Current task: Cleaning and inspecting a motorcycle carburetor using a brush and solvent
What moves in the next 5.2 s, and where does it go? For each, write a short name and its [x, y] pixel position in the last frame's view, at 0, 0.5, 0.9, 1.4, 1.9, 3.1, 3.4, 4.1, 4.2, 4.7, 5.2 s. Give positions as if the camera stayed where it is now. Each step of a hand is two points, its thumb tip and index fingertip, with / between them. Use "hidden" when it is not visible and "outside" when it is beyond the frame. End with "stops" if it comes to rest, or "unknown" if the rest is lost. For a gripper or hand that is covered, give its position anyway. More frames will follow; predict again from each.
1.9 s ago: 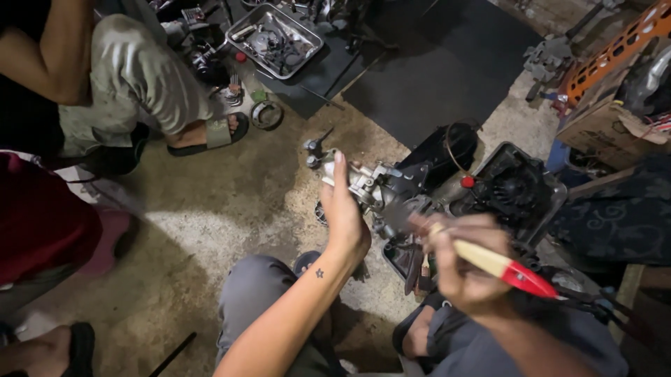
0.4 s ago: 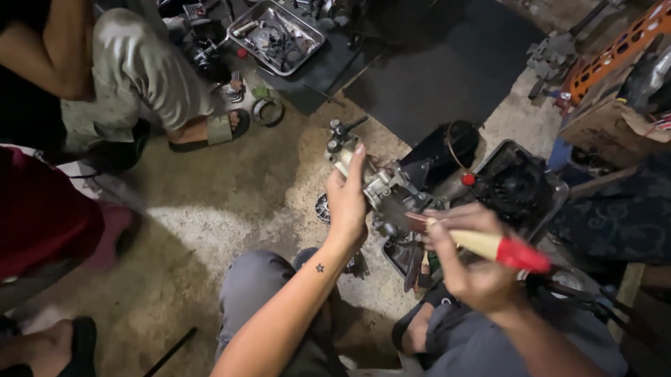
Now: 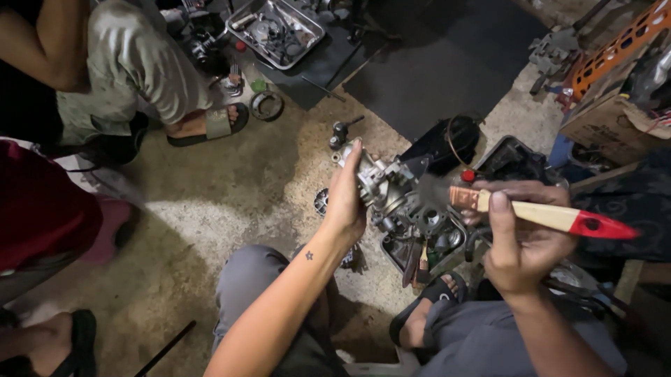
silver metal carburetor (throttle body): [375, 178] [377, 167] [374, 167] [367, 165] [370, 168] [414, 200] [415, 199] [397, 205] [397, 207] [403, 211] [412, 212]
paintbrush with red-tipped wooden handle: [524, 210] [439, 239] [468, 236] [463, 243] [425, 244] [487, 219] [466, 223] [454, 245] [461, 253] [521, 227] [498, 248]
left hand: [360, 143]/[371, 161] [367, 145]/[380, 162] [362, 144]/[371, 161] [361, 143]/[367, 158] [359, 144]/[372, 169] [426, 181]/[406, 189] [409, 177]/[406, 188] [361, 156]/[419, 185] [362, 156]/[414, 190] [382, 168]/[411, 193] [398, 172]/[422, 207]
right hand: [500, 194]/[510, 193] [420, 221]/[421, 220] [437, 217]/[438, 218] [428, 213]/[429, 210] [399, 227]/[398, 227] [449, 214]/[453, 196] [440, 215]/[437, 206] [421, 232]/[417, 220] [432, 232]/[429, 219] [489, 224]/[477, 205] [455, 240]/[451, 227]

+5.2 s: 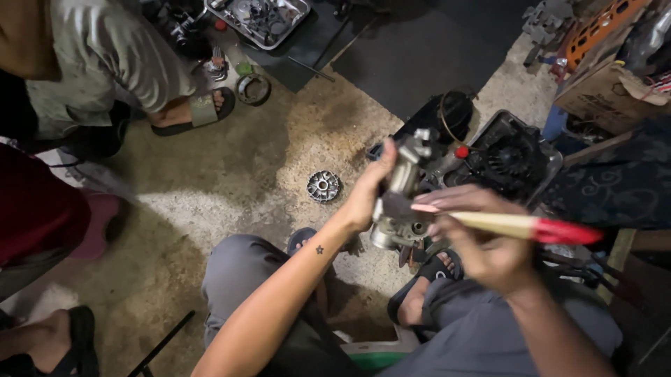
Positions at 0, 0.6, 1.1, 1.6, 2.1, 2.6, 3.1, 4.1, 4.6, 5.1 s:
silver metal carburetor (throttle body): [404, 191] [397, 198] [399, 208] [379, 199] [381, 204] [377, 204] [384, 211] [383, 179] [375, 172] [377, 172]
paintbrush with red-tipped wooden handle: [491, 222] [558, 211] [519, 221] [490, 259] [510, 247] [515, 243] [529, 258] [478, 254] [492, 245] [468, 252]
left hand: [388, 149]/[413, 186] [382, 150]/[415, 183] [386, 148]/[431, 159] [368, 139]/[446, 175] [371, 147]/[405, 155] [371, 141]/[429, 162] [382, 154]/[414, 197] [362, 130]/[406, 164] [334, 120]/[388, 153] [340, 123]/[387, 156]
right hand: [447, 216]/[443, 203] [501, 198]/[501, 192] [481, 212]/[478, 203] [438, 238]/[435, 234] [463, 227]/[460, 218] [459, 234]/[458, 225] [465, 247]/[465, 241] [445, 228]/[445, 218] [445, 227]/[445, 228] [427, 231]/[431, 228]

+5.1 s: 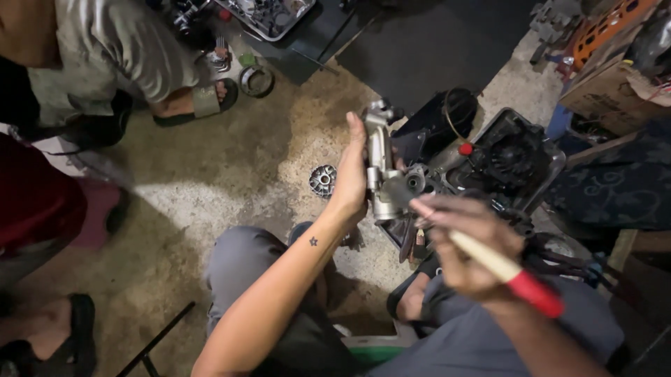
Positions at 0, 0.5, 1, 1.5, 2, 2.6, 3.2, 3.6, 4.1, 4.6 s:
silver metal carburetor (throttle body): [382, 165] [375, 168] [386, 162] [399, 146] [389, 146] [379, 141] [382, 144] [381, 156] [386, 162] [379, 164]
paintbrush with red-tipped wooden handle: [472, 247] [503, 207] [498, 217] [484, 202] [491, 212] [523, 191] [530, 195] [512, 226] [467, 243] [507, 253]
left hand: [346, 115]/[392, 150] [354, 118]/[374, 149] [381, 132]/[385, 144] [401, 151]/[398, 159] [400, 144]/[394, 155] [388, 143]/[371, 135] [377, 138]/[376, 143] [366, 137]/[380, 145] stops
right hand: [431, 225]/[435, 222] [463, 191]/[462, 188] [464, 195]/[458, 179] [450, 182]/[451, 167] [457, 173]/[452, 167] [484, 174]/[479, 176] [497, 165]/[495, 158] [470, 196]/[481, 185] [428, 222]/[424, 211] [460, 236]/[450, 223]

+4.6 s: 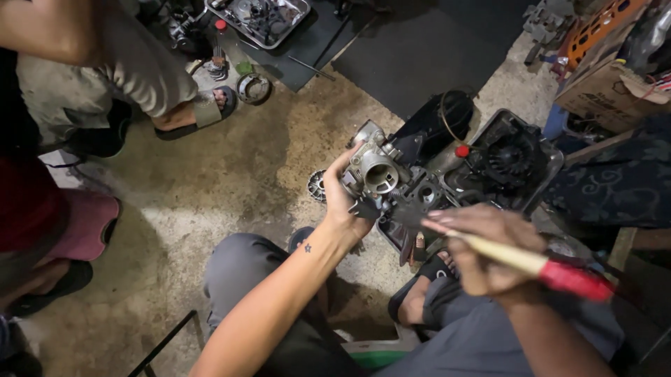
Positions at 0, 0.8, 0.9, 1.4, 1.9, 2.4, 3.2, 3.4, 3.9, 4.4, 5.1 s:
silver metal carburetor (throttle body): [374, 168] [365, 167] [370, 170] [368, 168] [378, 153] [394, 145] [400, 134] [383, 130] [356, 128] [362, 131] [333, 145]
paintbrush with red-tipped wooden handle: [501, 253] [467, 264] [431, 270] [427, 270] [458, 189] [480, 189] [412, 196] [394, 216] [395, 217] [387, 216] [387, 216]
left hand: [361, 146]/[371, 148] [355, 148]/[368, 150] [357, 148]/[370, 151] [354, 146]/[366, 149] [365, 139]/[369, 155] [375, 142]/[364, 139] [379, 110]/[395, 108] [354, 99]/[386, 97] [309, 93]/[357, 101] [310, 100]/[363, 105] [300, 113]/[335, 116]
right hand: [454, 237]/[445, 225] [429, 239]/[423, 234] [401, 241]/[395, 235] [395, 242]/[387, 237] [440, 191]/[437, 178] [418, 193]/[446, 151] [407, 202]/[414, 211] [390, 221]/[391, 211] [397, 228]/[402, 224] [419, 234]/[419, 232] [415, 234]/[413, 232]

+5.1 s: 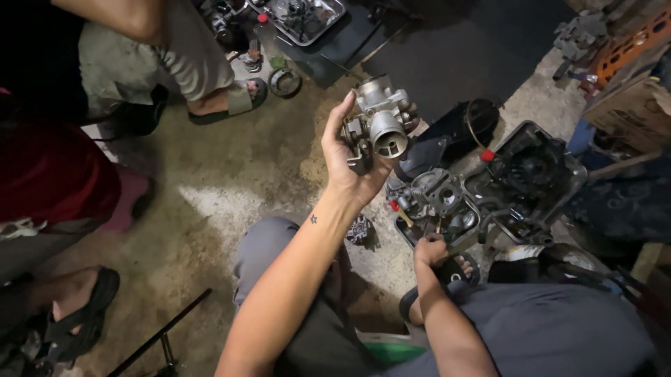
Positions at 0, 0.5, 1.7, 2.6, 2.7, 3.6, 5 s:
silver metal carburetor (throttle body): [380, 123] [340, 125] [350, 102] [363, 96] [370, 102] [396, 121] [432, 145]
left hand: [353, 90]/[385, 96] [318, 108]/[328, 109] [315, 77]/[334, 73] [363, 88]/[374, 61] [373, 95]/[379, 61] [415, 140]/[402, 118] [442, 164]/[433, 151]
right hand: [431, 237]/[429, 235] [421, 231]/[419, 230] [412, 232]/[413, 237] [413, 227]/[409, 228] [411, 229]/[408, 225] [424, 202]/[431, 194] [433, 167]/[461, 138]

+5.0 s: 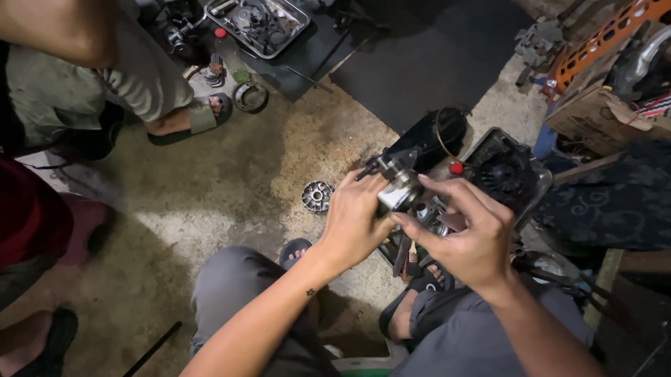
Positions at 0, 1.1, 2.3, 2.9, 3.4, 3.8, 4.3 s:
silver metal carburetor (throttle body): [396, 188] [374, 190] [389, 192] [386, 191] [382, 186] [377, 180] [372, 178]
left hand: [408, 205]/[398, 191] [370, 154]/[385, 150] [377, 154]/[391, 171] [374, 153]/[397, 175] [377, 158]/[393, 168] [375, 166]/[384, 171] [370, 166]/[375, 166]
right hand: [398, 216]/[425, 184] [420, 192]/[411, 189] [394, 216]/[414, 177] [412, 196]/[409, 179] [414, 196]/[411, 185] [421, 198]/[413, 184] [418, 201]/[411, 179]

